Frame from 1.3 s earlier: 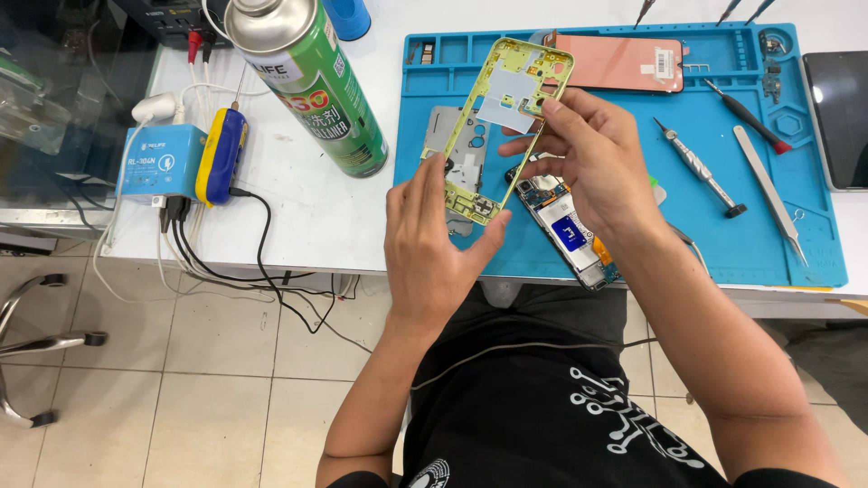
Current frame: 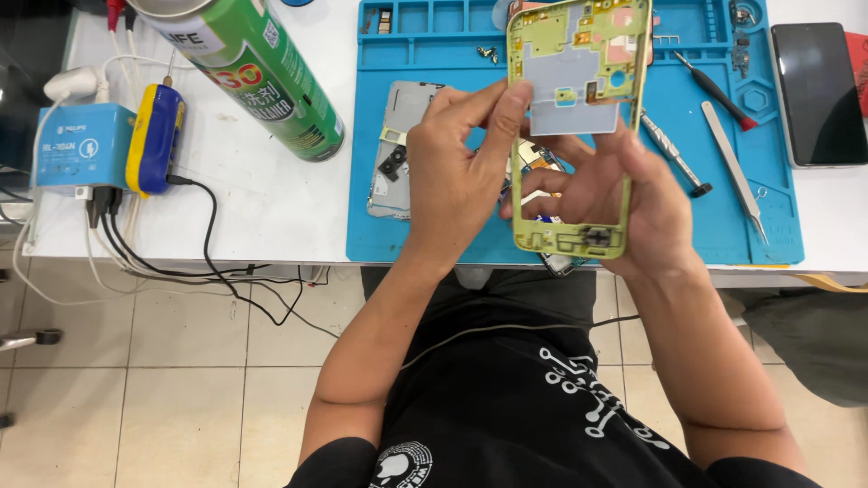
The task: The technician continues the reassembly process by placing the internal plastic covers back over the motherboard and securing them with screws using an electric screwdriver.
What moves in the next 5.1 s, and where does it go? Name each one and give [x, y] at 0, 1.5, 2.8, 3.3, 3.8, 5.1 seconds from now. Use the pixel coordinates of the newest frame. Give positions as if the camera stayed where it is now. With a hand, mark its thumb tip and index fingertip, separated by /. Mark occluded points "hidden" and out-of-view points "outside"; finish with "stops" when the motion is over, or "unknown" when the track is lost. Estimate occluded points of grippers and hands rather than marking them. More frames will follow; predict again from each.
yellow-green plastic phone midframe: [576, 129] [519, 185] [562, 193] [553, 199] [566, 209] [552, 248]
opened phone body with screen and battery: [545, 203] [545, 203] [557, 200] [549, 201] [559, 208] [560, 256]
left hand: [522, 98]/[536, 88] [443, 163]/[447, 145] [562, 216]/[519, 118] [556, 218]/[522, 120] [577, 242]/[524, 124] [532, 207]/[539, 166]
right hand: [624, 133]/[552, 84] [509, 231]/[555, 155] [566, 229]/[557, 136] [551, 234]/[543, 144] [619, 222]/[574, 161] [608, 196]/[593, 191]

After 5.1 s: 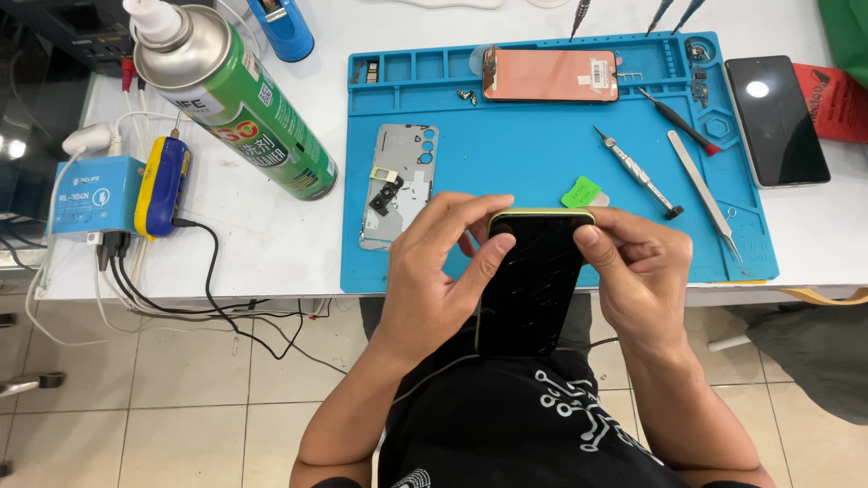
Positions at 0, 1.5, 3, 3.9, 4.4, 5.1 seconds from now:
yellow-green plastic phone midframe: [532, 275] [527, 258] [506, 236] [491, 261] [520, 284] [517, 269]
opened phone body with screen and battery: [529, 283] [519, 268] [502, 251] [501, 272] [519, 295] [516, 273]
left hand: [508, 239]/[513, 202] [491, 232]/[488, 222] [447, 223]/[442, 214] [530, 253]/[518, 240] [548, 256]/[543, 240] [503, 226]/[502, 214]
right hand: [582, 226]/[570, 221] [548, 260]/[541, 263] [579, 259]/[572, 201] [560, 262]/[545, 245] [570, 251]/[553, 241] [552, 267]/[529, 245]

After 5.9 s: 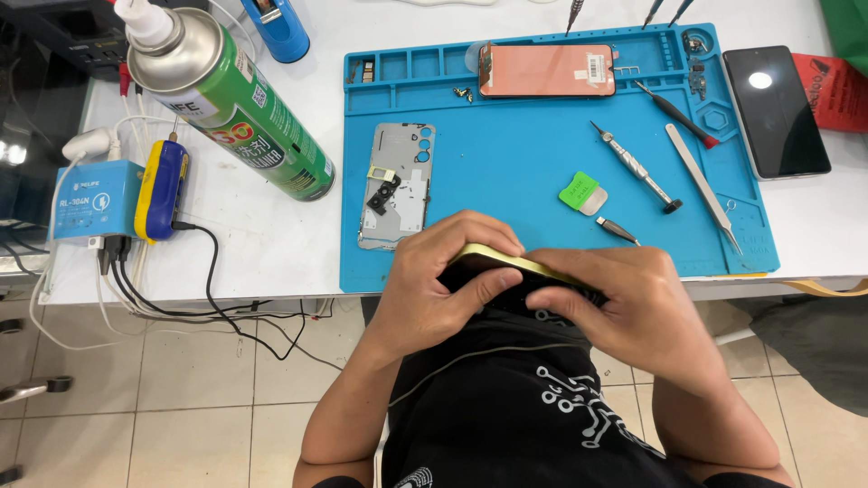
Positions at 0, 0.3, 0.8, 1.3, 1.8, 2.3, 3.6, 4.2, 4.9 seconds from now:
yellow-green plastic phone midframe: [522, 274] [515, 248] [503, 243] [492, 241] [542, 219] [533, 249] [524, 253] [520, 255] [526, 243]
opened phone body with screen and battery: [518, 285] [512, 263] [500, 258] [492, 244] [541, 226] [531, 257] [524, 261] [520, 261] [526, 250]
left hand: [520, 270]/[518, 255] [490, 241]/[484, 229] [451, 241]/[442, 226] [455, 271]/[436, 266] [571, 341]/[586, 288] [509, 223]/[507, 184] [509, 229]/[506, 192] [508, 231]/[503, 194] [503, 239]/[512, 245]
right hand: [534, 290]/[528, 262] [555, 258]/[553, 234] [579, 249]/[581, 226] [588, 227]/[582, 147] [613, 188]/[514, 190] [599, 212]/[522, 211] [593, 213]/[513, 216] [590, 208]/[508, 215] [576, 210]/[532, 196]

